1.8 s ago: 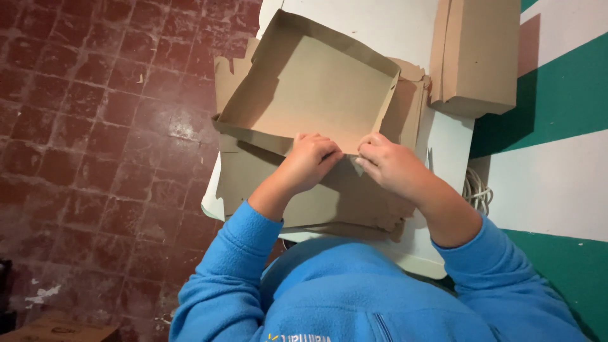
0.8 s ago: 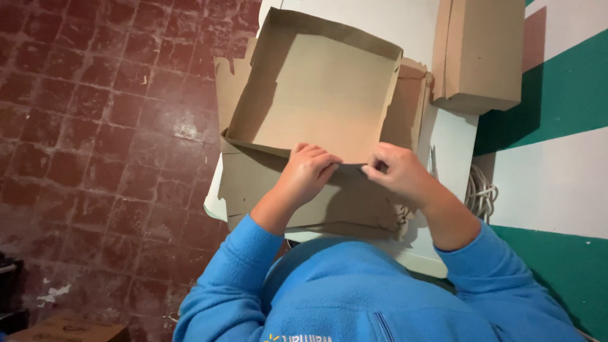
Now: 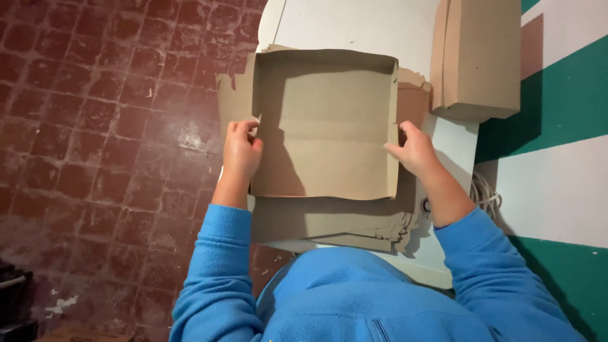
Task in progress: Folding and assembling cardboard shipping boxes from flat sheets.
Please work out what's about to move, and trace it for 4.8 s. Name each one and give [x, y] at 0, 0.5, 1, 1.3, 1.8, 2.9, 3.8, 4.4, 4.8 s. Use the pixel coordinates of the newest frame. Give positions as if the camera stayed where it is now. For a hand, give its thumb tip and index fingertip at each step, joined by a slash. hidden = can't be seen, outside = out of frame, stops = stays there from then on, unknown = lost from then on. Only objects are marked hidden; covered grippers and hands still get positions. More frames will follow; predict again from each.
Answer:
folded brown cardboard box: [325, 125] [323, 125] [325, 135] [325, 124] [328, 149] [318, 152] [320, 142] [319, 139] [315, 136]
left hand: [257, 140]/[256, 125] [247, 138]/[245, 124] [253, 116]/[252, 116] [243, 109]/[247, 102] [238, 138]/[243, 133] [245, 170]/[244, 169] [265, 171]/[253, 173] [244, 148]/[247, 138] [225, 132]/[234, 132]
right hand: [389, 142]/[395, 130] [395, 146]/[386, 135] [394, 127]/[388, 134] [393, 119]/[389, 121] [394, 139]/[386, 133] [393, 174]/[389, 165] [394, 156]/[389, 151] [387, 148]/[385, 145] [383, 161]/[381, 154]

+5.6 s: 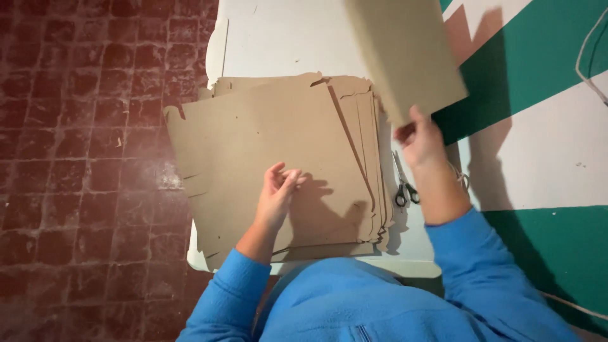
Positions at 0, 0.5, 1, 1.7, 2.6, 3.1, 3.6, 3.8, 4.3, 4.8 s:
die-cut brown cardboard sheet: [271, 166] [271, 166] [271, 166] [271, 166] [271, 166] [271, 166] [274, 141] stops
left hand: [293, 175]/[285, 163] [252, 193]/[254, 192] [260, 238]/[249, 227] [193, 244]/[191, 241] [229, 247]/[218, 223] [219, 248]/[201, 229] [241, 230]/[219, 226] [230, 229]/[222, 220] [242, 221]/[245, 221] [217, 220]/[223, 223]
right hand: [417, 107]/[410, 112] [420, 106]/[405, 120] [318, 188]/[320, 183] [316, 188]/[318, 183] [310, 209]/[309, 193] [307, 219]/[301, 196] [281, 215]/[258, 204] [280, 216]/[255, 207] [279, 220]/[256, 215] [278, 220]/[257, 214]

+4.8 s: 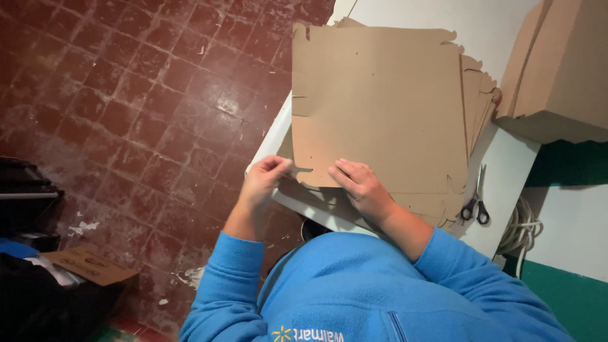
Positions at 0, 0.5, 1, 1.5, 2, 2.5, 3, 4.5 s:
die-cut brown cardboard sheet: [378, 108] [377, 111] [373, 126] [372, 131] [363, 124] [361, 95] [374, 112] [368, 103]
left hand: [288, 161]/[291, 166] [268, 150]/[260, 141] [264, 100]/[267, 98] [257, 95]/[260, 96] [265, 114]/[248, 101] [319, 174]/[328, 160] [328, 186]/[332, 183] [308, 160]/[302, 154]
right hand: [345, 186]/[331, 171] [344, 191]/[331, 170] [379, 216]/[364, 199] [382, 219]/[365, 201] [365, 209]/[351, 192] [379, 179]/[375, 154] [412, 198]/[409, 182] [437, 166]/[431, 151]

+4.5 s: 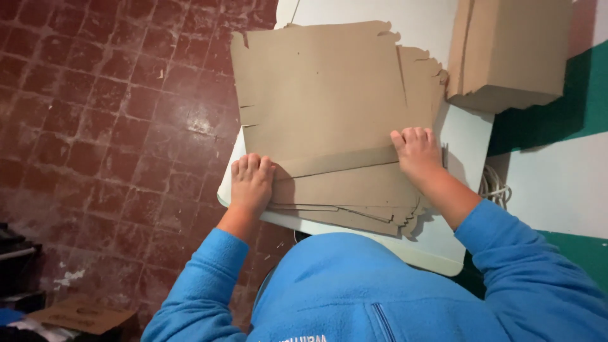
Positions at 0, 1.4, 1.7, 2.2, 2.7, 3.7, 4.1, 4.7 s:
die-cut brown cardboard sheet: [323, 103] [313, 99] [324, 110] [324, 110] [340, 122] [338, 132] [355, 149] [349, 139]
left hand: [275, 169]/[268, 164] [307, 166]/[295, 164] [307, 191]/[306, 188] [302, 176]/[299, 176] [272, 172]/[276, 160] [268, 171]/[266, 161] [265, 155]/[267, 152] [322, 150]/[307, 121]
right hand: [403, 150]/[395, 136] [398, 150]/[401, 136] [414, 171]/[417, 154] [420, 167]/[420, 155] [448, 185]/[434, 170] [465, 132]/[411, 128] [458, 158]/[438, 138] [418, 128]/[413, 115]

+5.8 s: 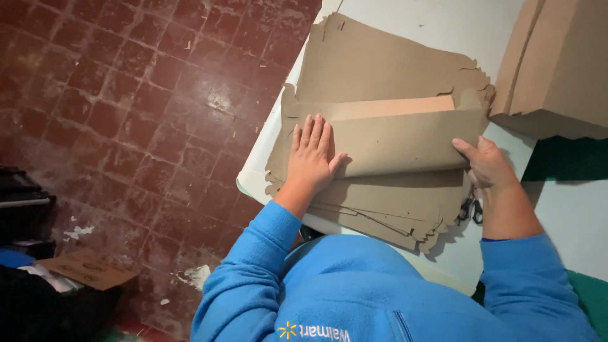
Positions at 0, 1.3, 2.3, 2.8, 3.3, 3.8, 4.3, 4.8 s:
die-cut brown cardboard sheet: [382, 141] [383, 135] [373, 140] [367, 144] [371, 145] [383, 132] [395, 132] [396, 129]
left hand: [344, 153]/[326, 121] [347, 157]/[324, 123] [344, 174]/[324, 128] [296, 163]/[283, 133] [302, 196]/[284, 140] [299, 169]/[269, 127] [307, 181]/[307, 141] [287, 155]/[288, 151]
right hand: [459, 141]/[454, 130] [339, 208]/[347, 171] [412, 192]/[436, 167] [413, 196]/[450, 167] [433, 182]/[469, 154] [459, 176]/[492, 143] [492, 149]/[483, 137] [480, 216]/[472, 178]

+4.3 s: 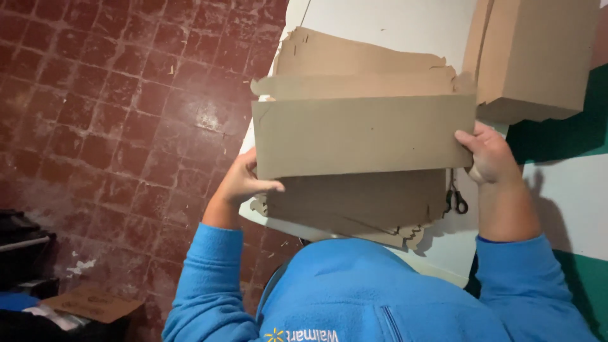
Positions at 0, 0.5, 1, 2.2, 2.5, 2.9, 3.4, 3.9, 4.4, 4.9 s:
die-cut brown cardboard sheet: [365, 129] [365, 126] [370, 126] [332, 173] [338, 151] [366, 118] [354, 131] [357, 133] [357, 135] [360, 138]
left hand: [285, 186]/[280, 148] [264, 164]/[266, 160] [272, 176]/[275, 160] [255, 147]/[253, 135] [248, 126]/[250, 126] [264, 143]/[266, 131] [286, 149]/[273, 138] [335, 160]/[329, 133] [327, 152]/[319, 127] [325, 161]/[317, 135]
right hand: [462, 134]/[452, 123] [458, 200]/[446, 164] [462, 179]/[456, 171] [396, 177]/[383, 154] [457, 189]/[421, 182] [455, 160]/[449, 151] [441, 147]/[436, 141] [435, 144]/[433, 149] [435, 148]/[433, 152] [437, 148]/[438, 156]

